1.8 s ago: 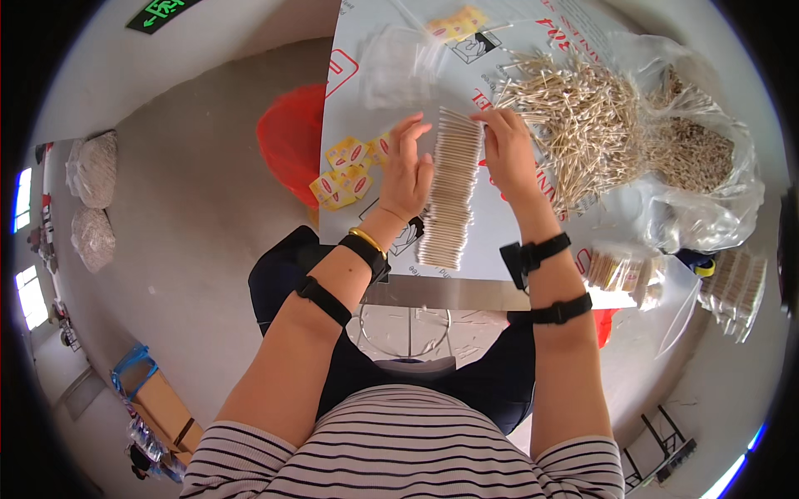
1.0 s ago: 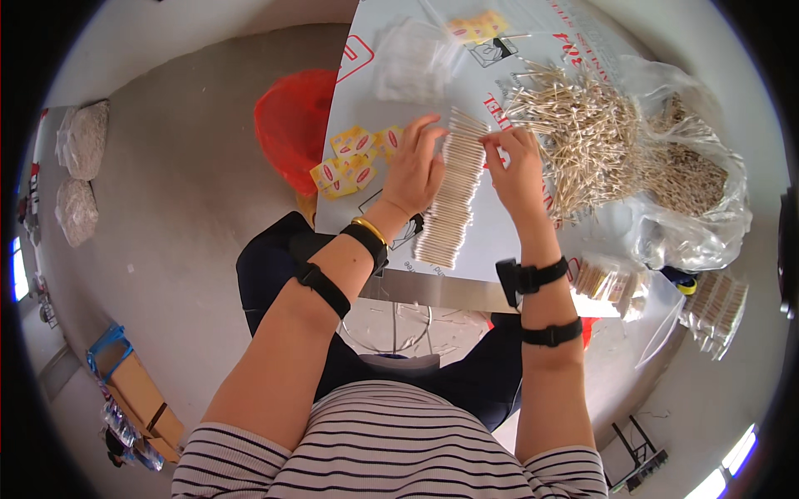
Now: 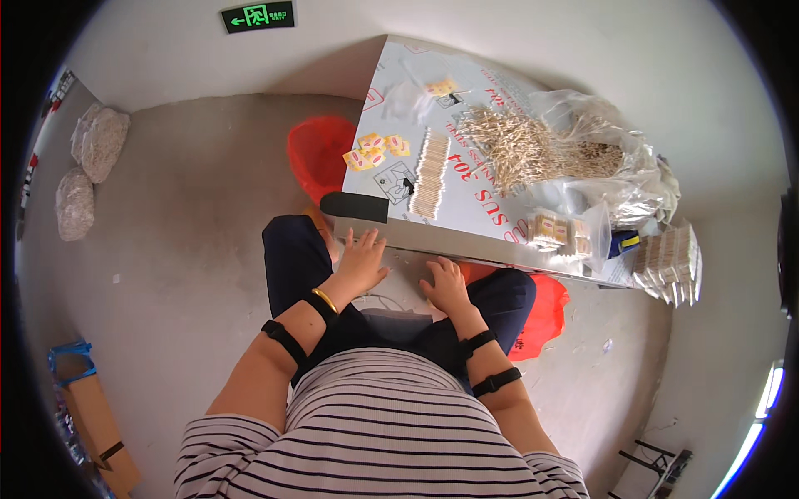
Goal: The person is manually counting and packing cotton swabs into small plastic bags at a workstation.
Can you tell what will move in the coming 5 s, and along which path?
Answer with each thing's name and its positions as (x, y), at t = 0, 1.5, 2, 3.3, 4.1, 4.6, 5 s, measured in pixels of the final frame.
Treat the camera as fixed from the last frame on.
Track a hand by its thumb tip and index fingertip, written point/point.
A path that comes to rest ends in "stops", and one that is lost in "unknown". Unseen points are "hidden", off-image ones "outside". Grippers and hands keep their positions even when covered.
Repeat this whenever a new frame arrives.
single cotton swab: hidden hidden hidden (458, 160) (479, 167) (541, 143) (540, 145)
left hand: (385, 269)/(381, 240) (412, 147)/(415, 143) (421, 140)/(422, 137) (448, 164)/(453, 154) (451, 162)/(455, 152) (420, 138)/(421, 135) (423, 142)/(424, 139)
right hand: (420, 284)/(428, 262) (484, 168)/(480, 149) (485, 185)/(481, 164) (469, 164)/(469, 162) (483, 172)/(482, 168) (543, 148)/(538, 150) (541, 147)/(535, 152)

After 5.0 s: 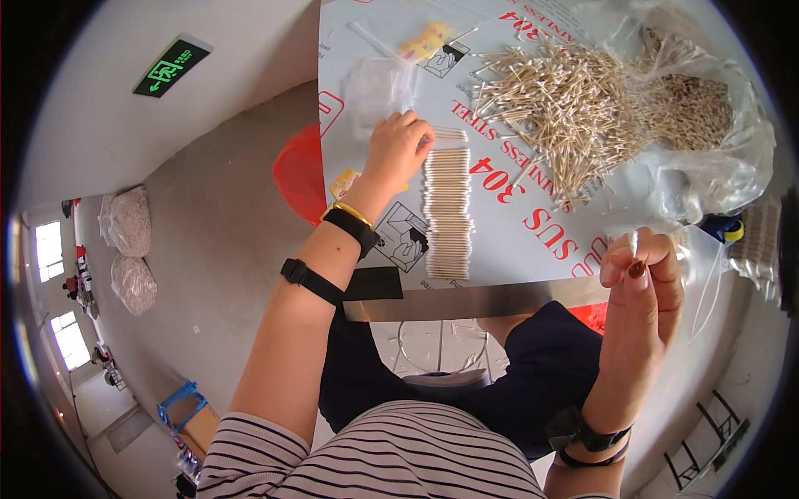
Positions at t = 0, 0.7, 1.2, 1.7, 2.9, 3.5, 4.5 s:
single cotton swab: (634, 248) (622, 242) (586, 244) (543, 456) hidden hidden hidden
single cotton swab: (447, 140) (446, 138) (477, 231) outside hidden hidden hidden
left hand: (428, 143)/(426, 139) (426, 140)/(427, 139) (448, 229)/(451, 213) (452, 454)/(442, 478) (409, 198)/(408, 184) (412, 130)/(437, 116) (366, 251)/(377, 239)
right hand: (635, 271)/(620, 258) (627, 262)/(614, 253) (579, 269)/(576, 243) (515, 462)/(508, 448) (669, 306)/(651, 272) (603, 153)/(577, 141) (581, 146)/(555, 140)

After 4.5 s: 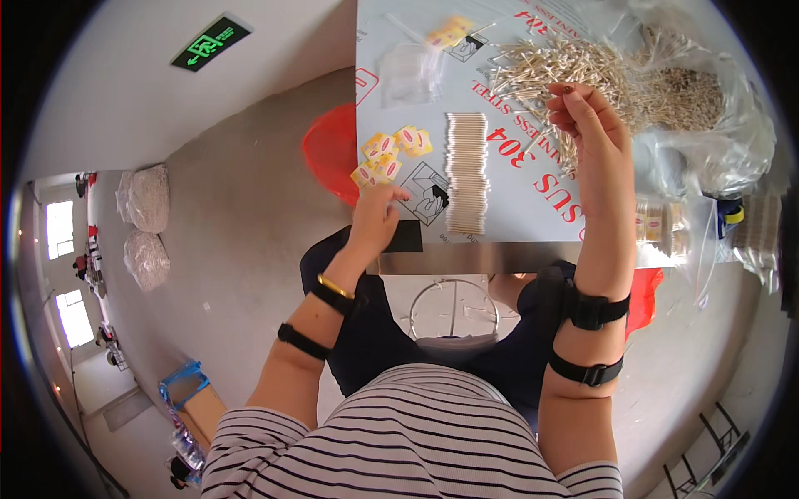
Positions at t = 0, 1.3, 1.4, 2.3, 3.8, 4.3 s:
small clear plastic bag: hidden (416, 71) (416, 71) (419, 66) (391, 232) (405, 262)
left hand: (392, 205)/(403, 194) (415, 74)/(406, 74) (411, 72)/(402, 75) (431, 86)/(412, 75) (395, 241)/(385, 243) (398, 271)/(397, 272)
right hand: (572, 90)/(553, 89) (570, 78)/(554, 78) (567, 78)/(552, 78) (559, 83)/(540, 83) (387, 231)/(404, 225) (396, 248)/(407, 253)

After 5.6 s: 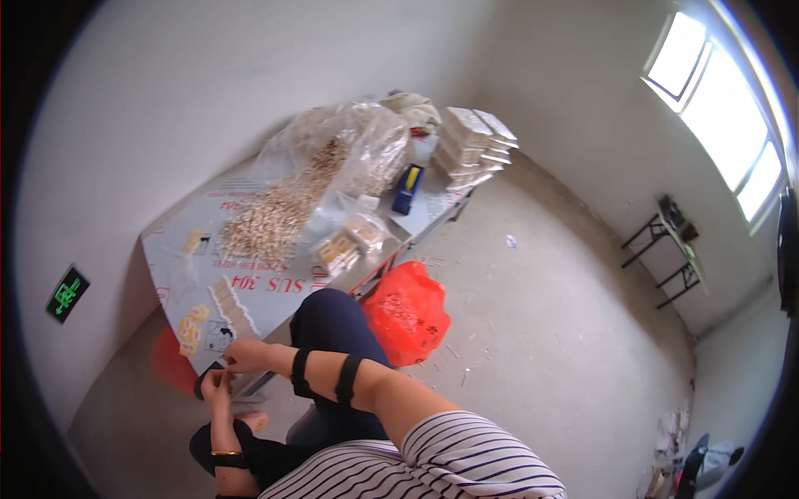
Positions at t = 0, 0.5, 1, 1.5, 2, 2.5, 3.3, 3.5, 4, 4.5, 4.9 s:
small clear plastic bag: (226, 366) (223, 363) (228, 350) (223, 352) (211, 359) (208, 366) (209, 380) (209, 386) (198, 391) (211, 407) (215, 403)
left hand: (225, 368)/(226, 374) (229, 363)/(227, 372) (217, 355)/(213, 362) (215, 360)/(210, 365) (181, 372)/(172, 362) (206, 376)/(171, 339) (205, 389)/(182, 359) (208, 397)/(186, 365) (201, 396)/(181, 378) (210, 414)/(194, 394) (213, 405)/(198, 385)
right hand: (230, 371)/(235, 366) (231, 363)/(234, 364) (219, 340)/(228, 342) (219, 339)/(222, 342) (210, 340)/(213, 345) (200, 363)/(201, 363) (203, 378)/(203, 377) (203, 380)/(203, 381) (204, 373)/(206, 372) stops

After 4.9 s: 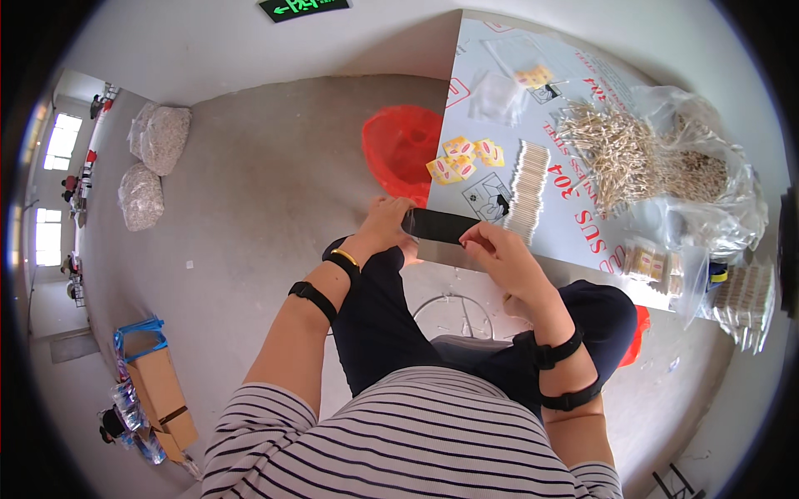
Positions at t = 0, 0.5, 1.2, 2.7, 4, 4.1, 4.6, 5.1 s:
small clear plastic bag: (404, 222) (401, 220) (413, 222) (428, 223) (417, 222) stops
left hand: (408, 235)/(414, 206) (402, 234)/(403, 206) (416, 238)/(420, 206) (441, 222)/(448, 199) (477, 261)/(472, 236) stops
right hand: (468, 245)/(467, 243) (466, 247)/(464, 242) (469, 249)/(467, 243) (520, 226)/(517, 222) (523, 242)/(515, 232) (523, 240)/(515, 231) (523, 235)/(515, 227) (524, 231)/(516, 223)

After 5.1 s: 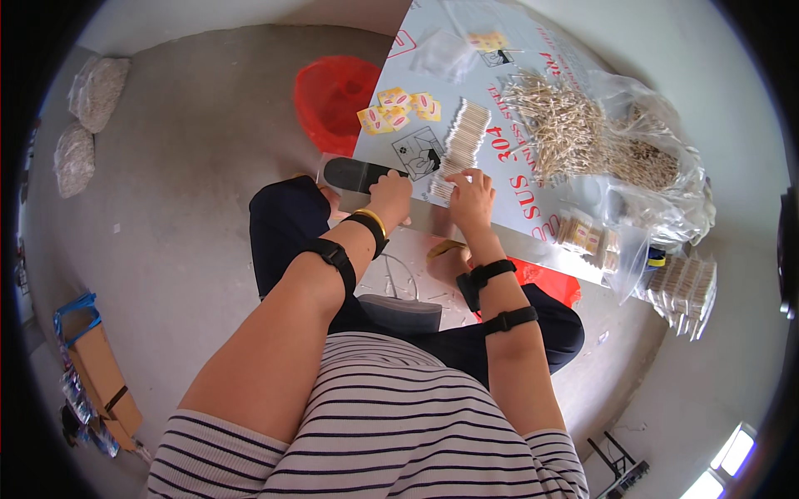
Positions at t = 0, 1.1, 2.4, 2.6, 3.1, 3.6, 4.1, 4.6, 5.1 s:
left hand: (403, 220)/(399, 191) (405, 223)/(397, 190) (403, 223)/(396, 191) (402, 223)/(397, 192) (400, 223)/(397, 192) (419, 218)/(411, 181) (436, 212)/(428, 167) (434, 215)/(427, 173) (430, 209)/(431, 180)
right hand: (455, 190)/(448, 181) (458, 187)/(449, 179) (461, 183)/(452, 176) (464, 186)/(456, 178) (447, 210)/(461, 183) (437, 207)/(464, 181) (428, 207)/(455, 180) unknown

